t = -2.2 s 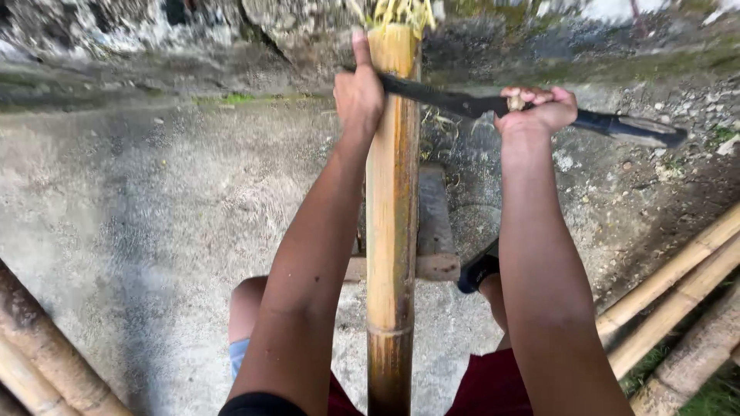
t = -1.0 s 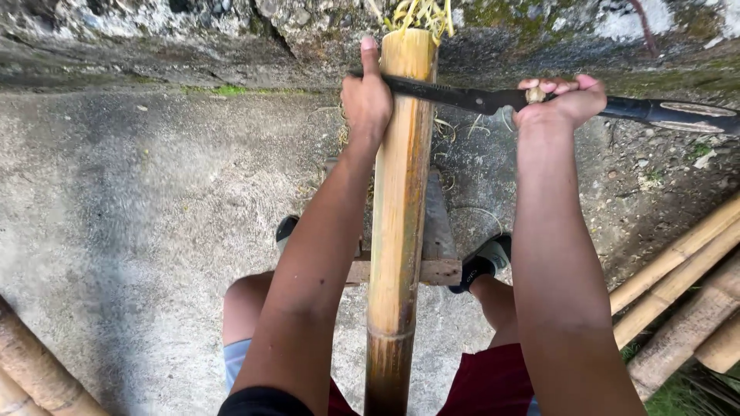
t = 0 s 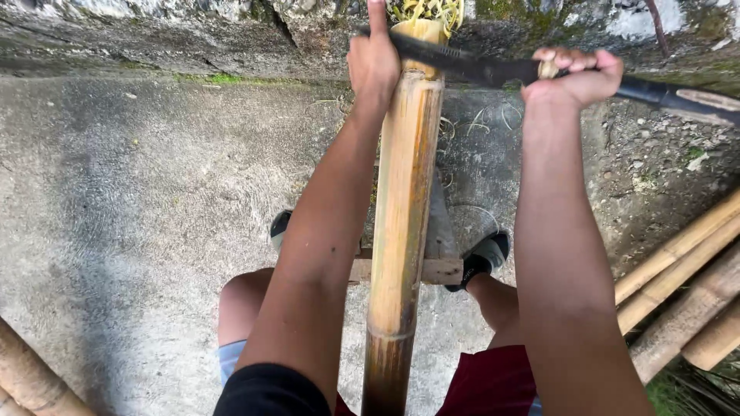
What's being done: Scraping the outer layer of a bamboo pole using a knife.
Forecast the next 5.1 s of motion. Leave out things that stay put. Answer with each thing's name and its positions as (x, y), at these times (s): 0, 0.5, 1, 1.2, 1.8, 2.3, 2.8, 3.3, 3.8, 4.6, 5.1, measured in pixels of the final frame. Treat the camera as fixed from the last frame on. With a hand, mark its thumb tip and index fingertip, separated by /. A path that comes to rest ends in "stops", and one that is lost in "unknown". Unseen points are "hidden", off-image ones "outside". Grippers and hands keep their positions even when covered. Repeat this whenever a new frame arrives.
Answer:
long black-handled knife: (543, 72) (544, 96) (547, 64) (550, 78) (561, 46) (561, 37) (559, 56) (575, 26) (620, 130) (673, 329) (653, 414)
left hand: outside/(389, 51) (373, 31)/(379, 77) (365, 19)/(381, 58) (367, 18)/(386, 59) (366, 13)/(380, 56) outside/(386, 34) (372, 6)/(393, 52) outside/(392, 33) (418, 137)/(371, 106) (496, 290)/(513, 249) (411, 336)/(402, 339)
right hand: (606, 48)/(591, 67) (607, 67)/(595, 86) (618, 36)/(598, 58) (619, 42)/(602, 62) (632, 26)/(613, 47) (628, 8)/(612, 31) (628, 22)/(615, 44) outside/(637, 12) (703, 117)/(682, 138) outside/(737, 354) outside

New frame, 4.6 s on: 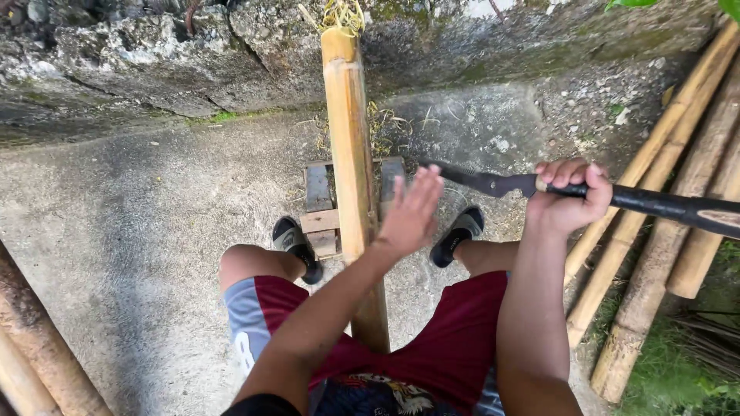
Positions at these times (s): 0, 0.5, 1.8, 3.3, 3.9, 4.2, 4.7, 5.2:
long black-handled knife: (539, 184) (556, 267) (445, 250) stops
left hand: (429, 213)/(432, 173) (370, 272)/(365, 279) (338, 244)/(357, 260) (333, 236)/(345, 243) (333, 237)/(348, 240) (331, 240)/(344, 241) stops
right hand: (599, 170)/(581, 186) (620, 271)/(598, 275) (470, 226)/(465, 239) (476, 231)/(473, 242) (473, 235)/(470, 246) stops

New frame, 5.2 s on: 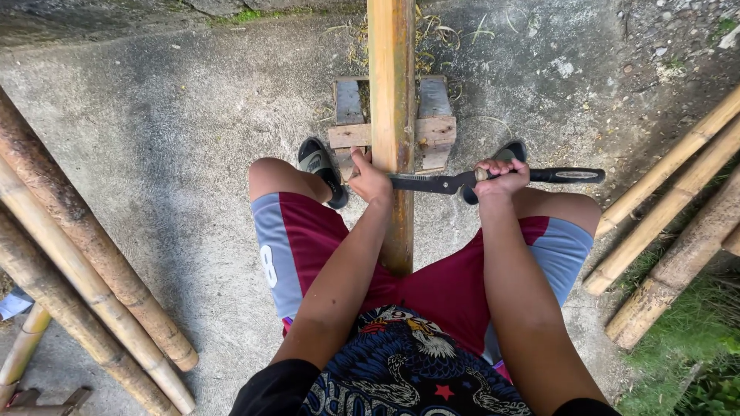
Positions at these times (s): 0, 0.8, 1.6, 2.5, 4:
long black-handled knife: (479, 176) (477, 174) (479, 160) (478, 142) (477, 117)
left hand: (353, 146)/(370, 152) (352, 144)/(367, 147) (352, 129)/(371, 147) (346, 117)/(369, 128) (346, 88)/(368, 95)
right hand: (516, 160)/(512, 170) (515, 157)/(511, 168) (516, 146)/(509, 159) (516, 123)/(512, 136) (519, 101)/(514, 112)

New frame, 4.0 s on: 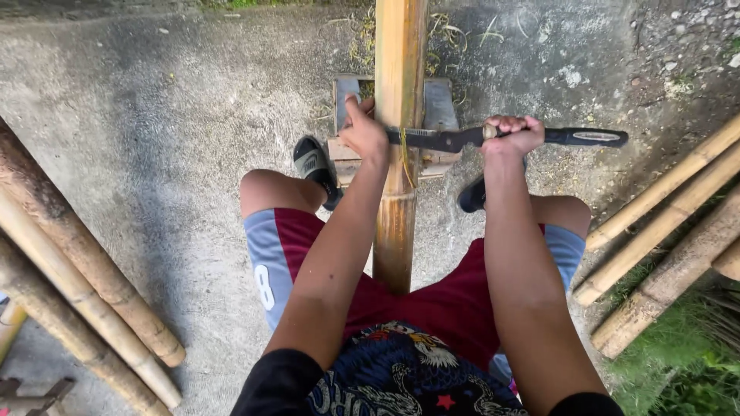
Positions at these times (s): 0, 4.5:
long black-handled knife: (487, 133) outside
right hand: (530, 116)/(525, 128) outside

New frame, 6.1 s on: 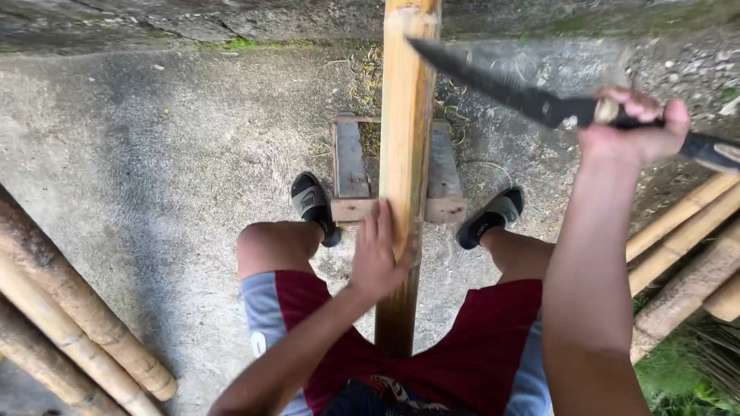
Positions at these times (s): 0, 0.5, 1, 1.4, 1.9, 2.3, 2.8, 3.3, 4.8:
long black-handled knife: (602, 111) (501, 245) (495, 257) (493, 242) (496, 245) (493, 242) (495, 239) (499, 226) (497, 248)
left hand: (410, 234)/(379, 196) (399, 262)/(394, 244) (370, 229)/(378, 231) (372, 216)/(381, 218) (372, 216)/(387, 233) (369, 215)/(384, 216) (369, 210)/(383, 208) (369, 194)/(383, 195) (376, 215)/(384, 223)
right hand: (675, 104)/(656, 119) (554, 228)/(544, 243) (539, 235)/(530, 248) (537, 224)/(529, 236) (543, 220)/(533, 234) (537, 219)/(530, 232) (540, 214)/(531, 229) (547, 204)/(539, 219) (552, 224)/(542, 236)

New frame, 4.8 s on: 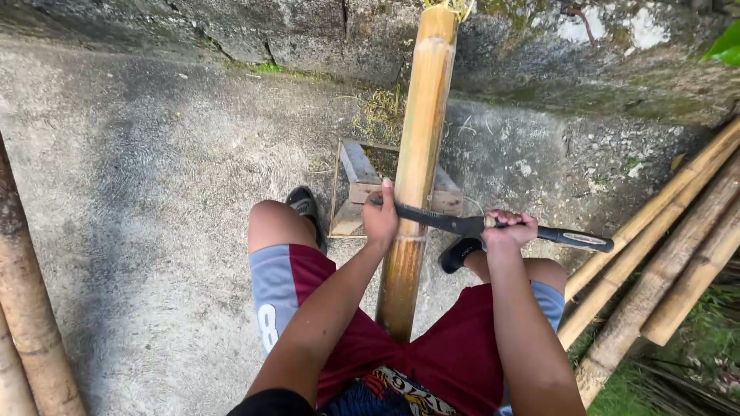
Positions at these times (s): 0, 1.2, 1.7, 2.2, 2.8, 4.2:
long black-handled knife: (487, 222) (584, 205) (583, 244) (606, 258) (631, 295) (503, 240)
left hand: (389, 180)/(390, 198) (463, 224)/(445, 183) (421, 128)/(392, 98) (441, 190)/(443, 152) (408, 241)/(396, 230) (423, 272)/(381, 240)
right hand: (528, 210)/(520, 219) (629, 220)/(618, 225) (627, 267)/(615, 268) (673, 278)/(649, 278) (719, 326)/(684, 323) (557, 235)/(536, 242)

